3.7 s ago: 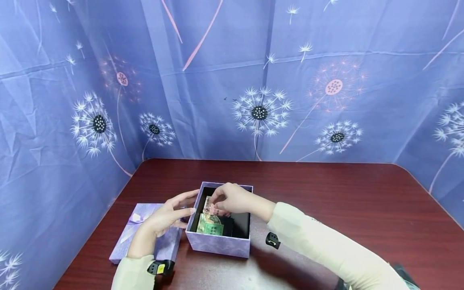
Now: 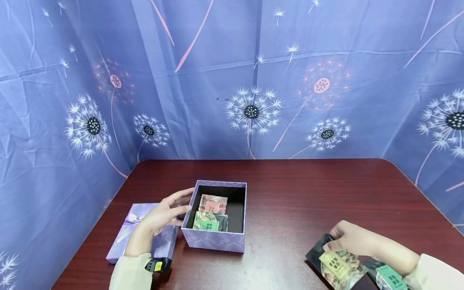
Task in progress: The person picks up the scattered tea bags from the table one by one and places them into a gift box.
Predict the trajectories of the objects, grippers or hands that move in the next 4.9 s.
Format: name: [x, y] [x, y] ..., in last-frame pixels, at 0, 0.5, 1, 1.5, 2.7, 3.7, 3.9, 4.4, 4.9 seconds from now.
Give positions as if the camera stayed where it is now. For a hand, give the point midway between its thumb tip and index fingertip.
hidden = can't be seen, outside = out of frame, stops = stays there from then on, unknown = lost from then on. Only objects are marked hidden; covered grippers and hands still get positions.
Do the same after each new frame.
yellow-label tea bag: [336, 263] [313, 243] [293, 221] [270, 202] [221, 199] [206, 206] [206, 208] [208, 211] [211, 211]
right hand: [335, 250] [319, 231] [302, 213] [279, 194] [238, 192] [216, 196] [217, 196] [216, 195] [221, 186]

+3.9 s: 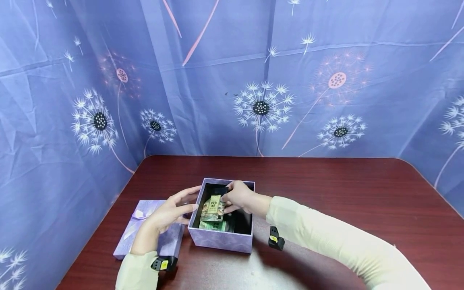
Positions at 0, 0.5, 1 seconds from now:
right hand: [224, 195] [223, 194] [229, 186]

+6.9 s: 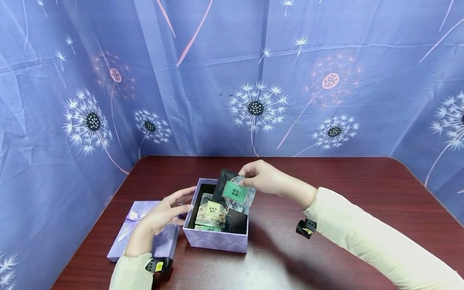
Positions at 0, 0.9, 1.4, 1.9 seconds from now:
green-label tea bag: [235, 191] [210, 219] stops
right hand: [242, 185] [217, 214] [217, 216] [214, 208]

